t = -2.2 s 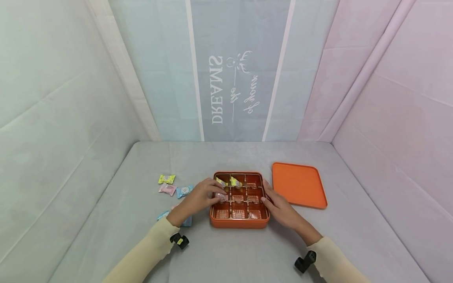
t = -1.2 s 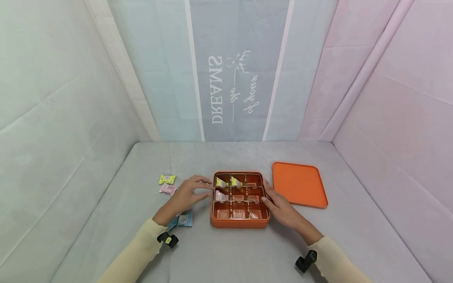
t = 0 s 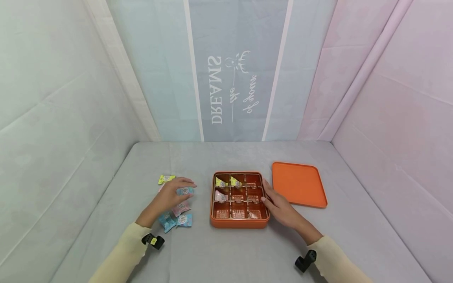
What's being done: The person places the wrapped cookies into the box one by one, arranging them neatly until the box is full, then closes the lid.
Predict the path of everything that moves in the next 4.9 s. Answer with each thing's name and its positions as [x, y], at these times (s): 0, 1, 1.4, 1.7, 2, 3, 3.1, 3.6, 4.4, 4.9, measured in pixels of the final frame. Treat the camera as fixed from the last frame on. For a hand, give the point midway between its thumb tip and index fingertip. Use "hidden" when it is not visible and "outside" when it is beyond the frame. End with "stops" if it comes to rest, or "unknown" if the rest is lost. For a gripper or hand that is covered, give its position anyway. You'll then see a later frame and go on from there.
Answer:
blue wrapped cookie: [185, 191] [185, 191] [186, 192] [186, 192] [187, 192] [187, 192] [187, 193] [189, 191] [198, 188] [201, 189]
left hand: [196, 193] [187, 196] [188, 196] [189, 195] [189, 194] [189, 196] [189, 196] [190, 194] [198, 192] [202, 193]

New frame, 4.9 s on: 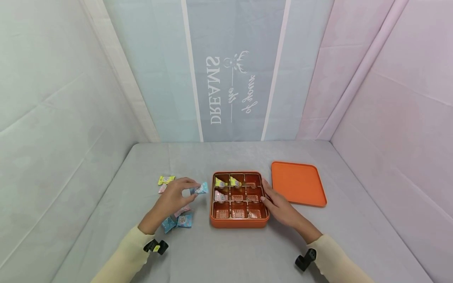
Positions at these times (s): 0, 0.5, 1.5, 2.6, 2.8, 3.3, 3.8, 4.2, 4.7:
blue wrapped cookie: [200, 189] [206, 192] [218, 201] [221, 209] stops
left hand: [201, 193] [207, 195] [219, 205] [223, 213] [222, 213] [224, 214] [225, 215] [219, 212] [211, 209]

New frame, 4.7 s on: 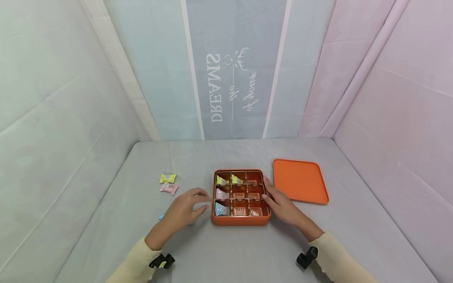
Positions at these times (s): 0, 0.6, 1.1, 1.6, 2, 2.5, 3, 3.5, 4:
pink wrapped cookie: [181, 207] [181, 207] [181, 207] [181, 207] [181, 207] [185, 205] [185, 203] [184, 204] [187, 196]
left hand: [213, 207] [203, 210] [199, 215] [197, 213] [193, 213] [190, 208] [185, 208] [185, 209] [188, 201]

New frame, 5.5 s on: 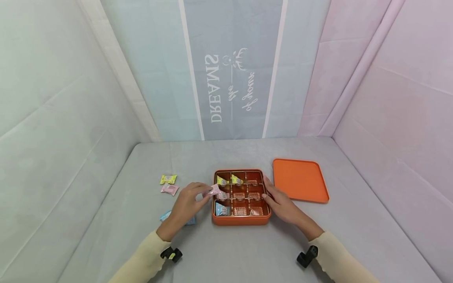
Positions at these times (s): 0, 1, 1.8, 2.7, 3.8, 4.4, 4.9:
pink wrapped cookie: [212, 190] [222, 190] [233, 190] [239, 192] stops
left hand: [215, 195] [225, 194] [237, 194] [244, 196] [243, 199] [240, 200] [229, 200]

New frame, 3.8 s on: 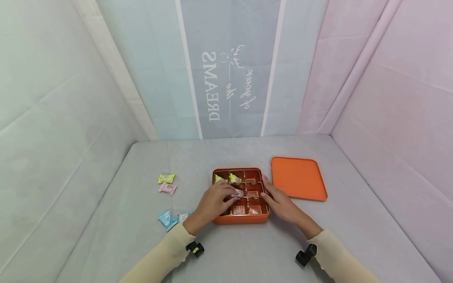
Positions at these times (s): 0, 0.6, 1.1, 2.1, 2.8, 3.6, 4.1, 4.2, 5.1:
blue wrapped cookie: [184, 217] [184, 217] [184, 217] [184, 217] [184, 217] [184, 217] [189, 223] [190, 224] [193, 224]
left hand: [242, 199] [238, 200] [228, 200] [212, 208] [205, 216] [199, 223] [197, 225] [199, 225] [195, 227]

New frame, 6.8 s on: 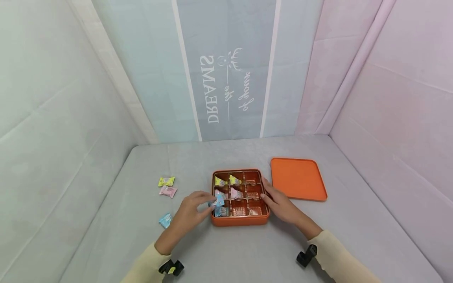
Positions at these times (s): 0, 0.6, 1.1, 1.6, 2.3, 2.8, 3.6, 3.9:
blue wrapped cookie: [217, 200] [231, 203] [237, 205] [240, 209] stops
left hand: [219, 206] [234, 208] [240, 209] [242, 212] [247, 216] [242, 214] [221, 213] [214, 211]

